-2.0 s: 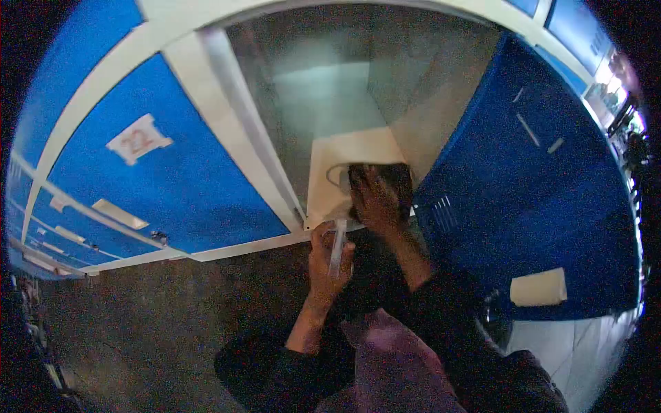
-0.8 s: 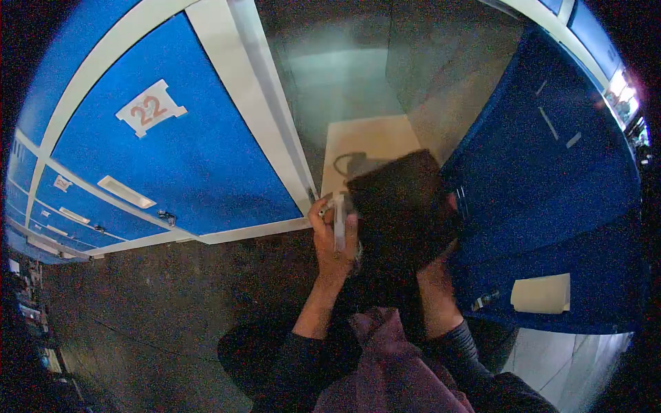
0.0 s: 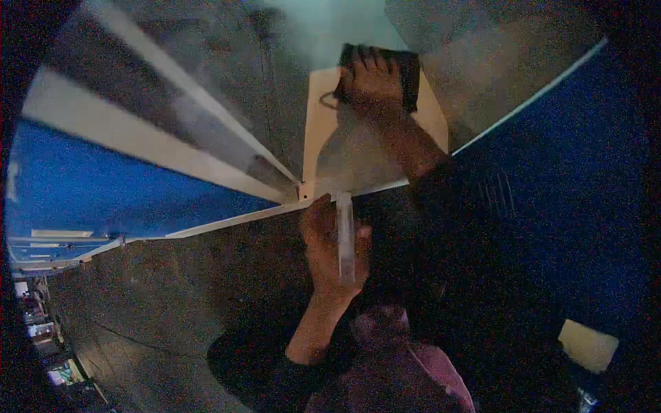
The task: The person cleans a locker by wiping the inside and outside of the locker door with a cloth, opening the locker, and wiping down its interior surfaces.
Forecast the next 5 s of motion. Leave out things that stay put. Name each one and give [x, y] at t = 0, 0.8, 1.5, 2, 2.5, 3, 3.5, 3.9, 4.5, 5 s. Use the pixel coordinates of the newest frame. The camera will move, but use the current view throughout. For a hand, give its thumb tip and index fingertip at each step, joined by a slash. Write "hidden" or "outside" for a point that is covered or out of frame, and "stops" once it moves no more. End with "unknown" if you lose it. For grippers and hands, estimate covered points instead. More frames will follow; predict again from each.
dark cleaning cloth: [380, 76] [397, 49] [415, 149] [393, 53] [389, 59] [422, 141] [389, 60] [371, 53] [357, 157] [332, 69]
clear spray bottle: [346, 240] [363, 281] [368, 286] [391, 284] [371, 292] [374, 295] [378, 294] [378, 293] [369, 288] [370, 295]
left hand: [367, 227]/[324, 198] [392, 280]/[354, 251] [394, 276]/[354, 241] [414, 273]/[367, 237] [401, 278]/[350, 241] [401, 282]/[348, 242] [403, 284]/[354, 245] [406, 287]/[355, 246] [392, 277]/[343, 242] [391, 288]/[355, 261]
right hand: [345, 78]/[357, 47] [359, 49]/[363, 38] [374, 138]/[382, 107] [357, 42]/[362, 22] [345, 57]/[360, 38] [372, 125]/[388, 85] [349, 53]/[359, 28] [333, 58]/[332, 45] [315, 184]/[320, 164] [306, 82]/[318, 65]

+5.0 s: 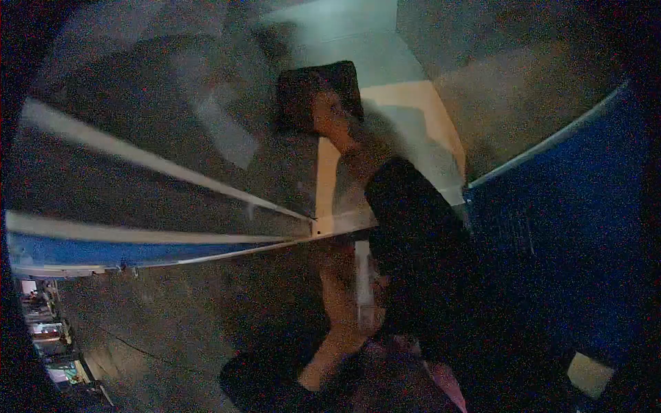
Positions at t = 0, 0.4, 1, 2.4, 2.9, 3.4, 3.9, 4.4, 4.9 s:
dark cleaning cloth: [318, 97] [311, 68] [391, 52] [441, 145] [401, 65] [405, 123] [391, 122] [375, 52] [396, 119]
clear spray bottle: [365, 285] [369, 295] [371, 301] [371, 287] [376, 290] [373, 285] [371, 289] [378, 294] [376, 288]
left hand: [383, 278]/[350, 257] [387, 290]/[357, 264] [390, 295]/[359, 269] [391, 276]/[356, 249] [397, 283]/[358, 255] [396, 278]/[358, 249] [391, 275]/[356, 249] [398, 287]/[367, 259] [397, 278]/[359, 252]
right hand: [298, 111]/[306, 95] [277, 73]/[288, 54] [361, 59]/[374, 36] [408, 127]/[433, 102] [370, 61]/[384, 53] [378, 114]/[392, 84] [357, 111]/[369, 79] [340, 35]/[350, 12] [348, 116]/[367, 76]

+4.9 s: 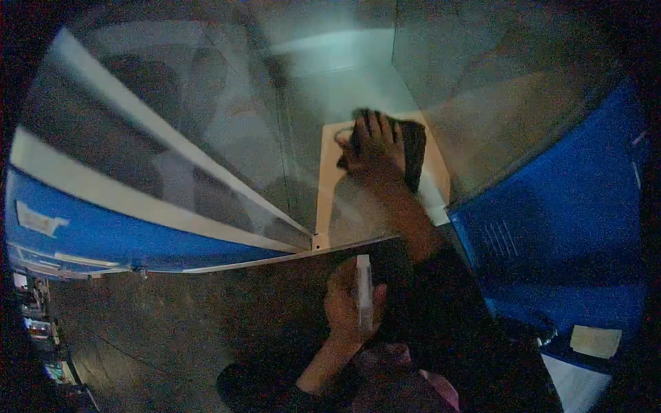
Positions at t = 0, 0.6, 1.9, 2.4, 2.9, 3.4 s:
dark cleaning cloth: [384, 148] [366, 121] [335, 196] [313, 125] [324, 117] [349, 190]
left hand: [383, 286]/[350, 262] [386, 290]/[353, 266] [369, 279]/[344, 259] [371, 292]/[348, 268] [391, 297]/[360, 272] [385, 288]/[349, 265]
right hand: [343, 145]/[360, 110] [330, 112]/[350, 88] [311, 234]/[309, 219] [281, 133]/[287, 120] [299, 137]/[301, 124] [322, 212]/[318, 186]

